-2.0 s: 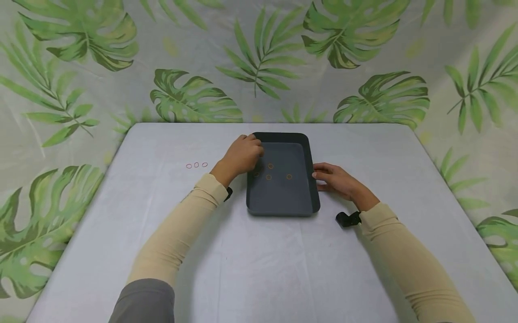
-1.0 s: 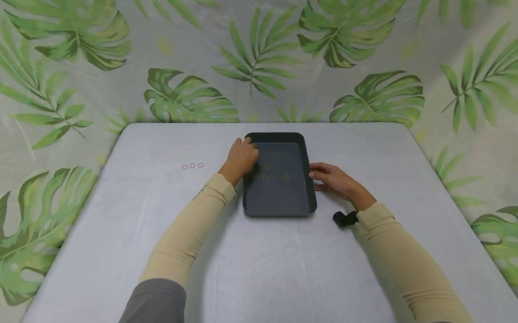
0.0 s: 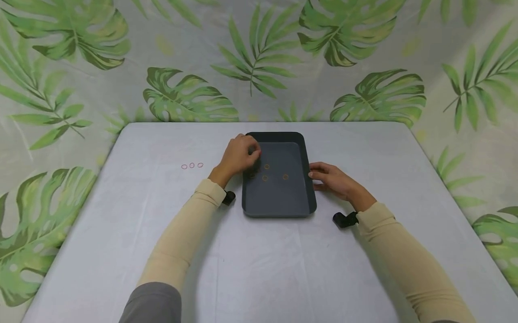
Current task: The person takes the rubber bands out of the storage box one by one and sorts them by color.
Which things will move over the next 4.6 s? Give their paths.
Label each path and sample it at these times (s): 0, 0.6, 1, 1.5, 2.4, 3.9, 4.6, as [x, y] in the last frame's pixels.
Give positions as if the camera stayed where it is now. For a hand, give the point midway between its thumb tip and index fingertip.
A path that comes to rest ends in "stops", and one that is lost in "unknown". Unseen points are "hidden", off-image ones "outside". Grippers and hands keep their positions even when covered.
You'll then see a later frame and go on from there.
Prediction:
red rubber band: [259, 152] [264, 146] [252, 144] [243, 146] [181, 163] [171, 167] [169, 167]
left hand: [264, 152] [269, 146] [257, 144] [247, 146] [188, 160] [175, 164] [172, 166]

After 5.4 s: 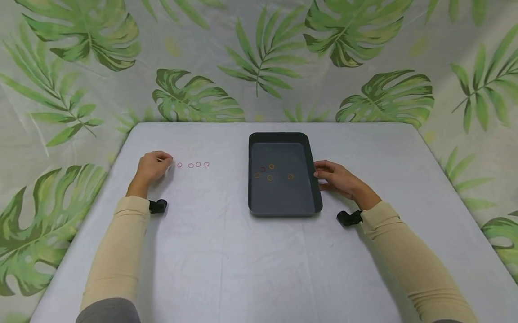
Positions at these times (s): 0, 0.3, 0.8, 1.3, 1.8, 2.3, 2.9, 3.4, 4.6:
red rubber band: [263, 170] [263, 170] [263, 170] [263, 170] hidden hidden hidden hidden [267, 156]
left hand: [176, 158] [181, 147] [230, 147] [259, 157] [270, 164] [267, 165] [266, 167] [266, 168] [271, 156]

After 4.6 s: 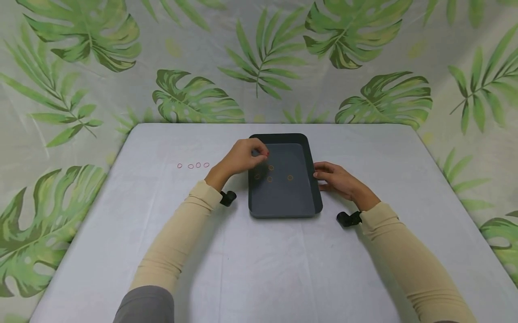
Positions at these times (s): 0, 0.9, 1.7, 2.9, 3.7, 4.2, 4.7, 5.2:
red rubber band: [266, 157] [232, 147] [193, 163] [169, 164] [172, 166] stops
left hand: [270, 157] [233, 148] [195, 164] [171, 161] [175, 165] [176, 164] [176, 160] [198, 151]

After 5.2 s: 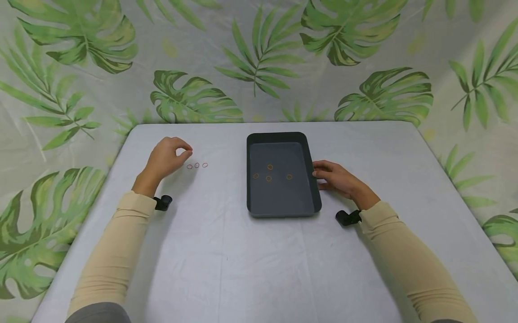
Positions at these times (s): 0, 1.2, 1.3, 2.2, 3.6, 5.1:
yellow rubber band: [256, 176] hidden hidden hidden [264, 156] [202, 177]
left hand: [195, 152] [265, 169] [264, 170] [262, 173] [268, 154] [206, 177]

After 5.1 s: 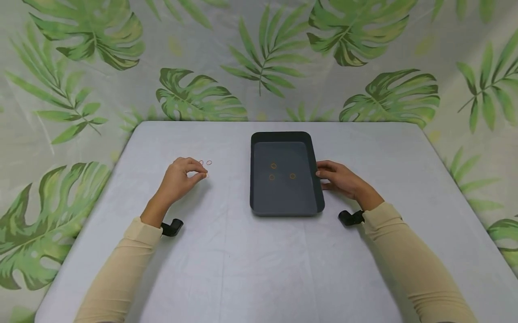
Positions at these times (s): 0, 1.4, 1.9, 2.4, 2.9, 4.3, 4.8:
left hand: [210, 175] [211, 171] [211, 171] [211, 169] [215, 165] [279, 173] [277, 177]

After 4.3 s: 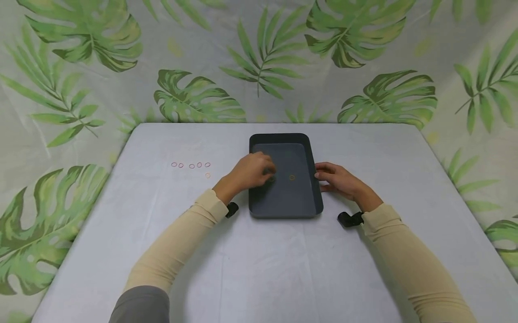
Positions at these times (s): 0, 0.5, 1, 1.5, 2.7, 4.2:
yellow rubber band: hidden hidden hidden hidden [273, 170] [227, 166]
left hand: [277, 174] [275, 178] [277, 178] [276, 180] [274, 167] [231, 164]

